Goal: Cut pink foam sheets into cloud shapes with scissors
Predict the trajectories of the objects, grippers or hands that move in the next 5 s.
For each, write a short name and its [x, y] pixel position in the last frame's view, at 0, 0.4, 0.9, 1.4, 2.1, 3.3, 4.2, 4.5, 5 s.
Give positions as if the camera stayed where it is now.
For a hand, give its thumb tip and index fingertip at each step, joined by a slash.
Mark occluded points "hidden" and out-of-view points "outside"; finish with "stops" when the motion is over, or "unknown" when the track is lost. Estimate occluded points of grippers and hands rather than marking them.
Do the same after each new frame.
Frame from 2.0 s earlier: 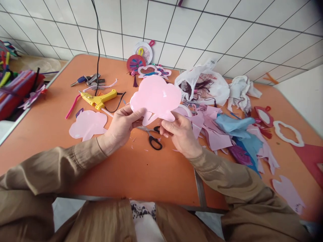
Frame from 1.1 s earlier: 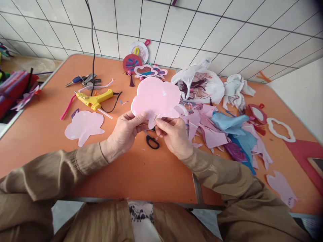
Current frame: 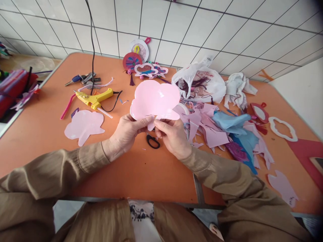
pink foam cloud with white frame: [155, 101] [154, 101] [150, 95] [140, 84] [130, 75] [132, 74] [150, 97] [145, 90] [142, 85]
black-handled scissors: [150, 137] [150, 137] [150, 137] [150, 137] [145, 127] [149, 131] [168, 117] [175, 109] [172, 114]
left hand: [157, 116]/[153, 119] [155, 114]/[153, 117] [150, 109]/[147, 113] [141, 99]/[136, 105] [135, 92]/[131, 99] [136, 91]/[131, 98] [147, 111]/[140, 113] [145, 105]/[140, 108] [143, 101]/[138, 106]
right hand: [153, 120]/[158, 129] [153, 119]/[158, 129] [160, 113]/[156, 124] [153, 139]/[149, 133] [158, 137]/[150, 133] [164, 139]/[158, 134] [183, 121]/[169, 118] [183, 117]/[172, 111] [179, 124]/[172, 119]

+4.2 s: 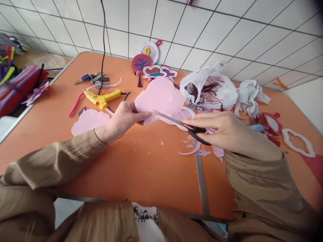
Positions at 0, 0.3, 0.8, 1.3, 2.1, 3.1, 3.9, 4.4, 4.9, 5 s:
pink foam cloud with white frame: [160, 100] [155, 93] [153, 87] [161, 100] [165, 106] [167, 109] [166, 108] [166, 109] [154, 83] [153, 81]
black-handled scissors: [183, 125] [192, 117] [189, 123] [186, 129] [183, 130] [181, 131] [181, 132] [181, 132] [153, 151] [151, 152]
left hand: [156, 114]/[148, 115] [154, 108]/[148, 110] [153, 104]/[147, 109] [155, 116]/[148, 117] [157, 121]/[148, 124] [158, 127]/[148, 127] [158, 123]/[148, 126] [157, 123]/[149, 124] [154, 105]/[146, 106] [154, 103]/[145, 106]
right hand: [193, 128]/[178, 123] [193, 124]/[182, 116] [189, 131]/[181, 124] [195, 132]/[181, 131] [193, 135]/[175, 130] [193, 134]/[175, 134] [189, 136]/[178, 135] [189, 137]/[180, 138] [165, 152]/[159, 151] [161, 153]/[157, 152]

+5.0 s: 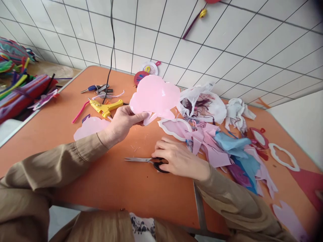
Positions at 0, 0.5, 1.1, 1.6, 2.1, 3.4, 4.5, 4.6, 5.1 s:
pink foam cloud with white frame: [154, 97] [155, 97] [161, 102] [169, 103] [170, 102] [168, 104] [172, 110] [170, 110] [167, 111]
left hand: [155, 115]/[146, 116] [154, 114]/[149, 115] [159, 122]/[156, 119] [160, 122]/[155, 123] [156, 114]/[147, 123] [157, 115]/[152, 124] [156, 114]/[150, 128] [157, 117]/[150, 126] [156, 116]/[148, 124]
right hand: [159, 162]/[156, 161] [156, 162]/[148, 152] [161, 124]/[163, 133] [164, 121]/[170, 135] [165, 119]/[174, 135] [164, 119]/[171, 134] [162, 124]/[167, 128] [162, 125]/[167, 131] [159, 127]/[164, 133]

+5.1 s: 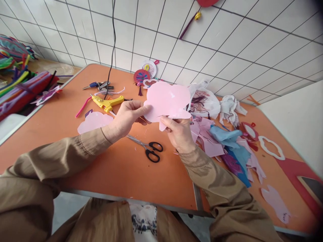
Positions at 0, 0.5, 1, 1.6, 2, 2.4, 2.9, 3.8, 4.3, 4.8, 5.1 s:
pink foam cloud with white frame: [167, 102] [166, 104] [165, 104] [168, 101] [165, 104] [151, 117] [150, 117] [148, 122] [154, 112] [160, 108] [159, 107]
left hand: [157, 106]/[150, 115] [158, 107]/[150, 112] [160, 109]/[152, 111] [161, 113]/[153, 116] [159, 109]/[153, 114] [153, 103]/[148, 110] [150, 100]/[137, 111] [142, 107]/[143, 112] [137, 96]/[148, 110] [152, 109]/[147, 120] [152, 113]/[148, 122]
right hand: [160, 117]/[164, 123] [158, 117]/[165, 122] [158, 117]/[164, 119] [159, 115]/[165, 120] [159, 117]/[163, 124] [149, 129]/[155, 133] [147, 131]/[152, 132] [159, 116]/[158, 125] [158, 116]/[161, 122] [157, 117]/[163, 121] [155, 117]/[159, 123]

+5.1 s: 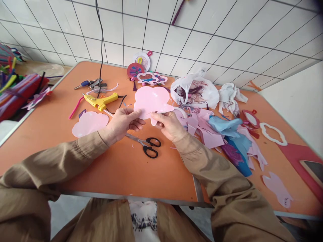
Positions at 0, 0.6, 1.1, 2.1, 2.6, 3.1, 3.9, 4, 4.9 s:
pink foam cloud with white frame: [152, 102] [151, 95] [151, 92] [153, 98] [154, 96] [137, 134] [136, 149] [135, 147] [133, 127]
left hand: [145, 108]/[142, 118] [144, 103]/[139, 112] [144, 100]/[137, 108] [147, 100]/[139, 111] [149, 107]/[144, 114] [144, 110]/[142, 112] [150, 141]/[138, 143] [152, 139]/[138, 141] [129, 111]/[126, 120]
right hand: [148, 113]/[154, 118] [162, 104]/[155, 116] [179, 91]/[166, 99] [161, 103]/[167, 111] [162, 103]/[168, 110] [152, 132]/[157, 134] [150, 143]/[160, 143] [149, 140]/[155, 142] [154, 142]/[148, 140]

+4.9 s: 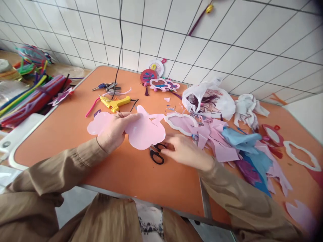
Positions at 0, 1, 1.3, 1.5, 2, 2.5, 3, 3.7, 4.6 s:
pink foam cloud with white frame: [144, 130] [136, 119] [137, 122] [139, 128] [138, 133] [141, 136] [144, 138] stops
black-handled scissors: [153, 149] [152, 161] [163, 154] [177, 137] [173, 140] [168, 138] [164, 138] stops
left hand: [142, 114]/[137, 122] [131, 108]/[126, 120] [134, 110]/[130, 119] [138, 115]/[133, 123] [140, 119]/[135, 126] [141, 120]/[134, 130] [143, 122]/[135, 133] stops
right hand: [162, 147]/[156, 145] [169, 163]/[151, 158] [167, 166]/[152, 153] [180, 148]/[168, 142] [174, 149]/[168, 145] [171, 144]/[164, 146] [165, 144]/[160, 146] [163, 148]/[159, 148] [164, 149]/[162, 148]

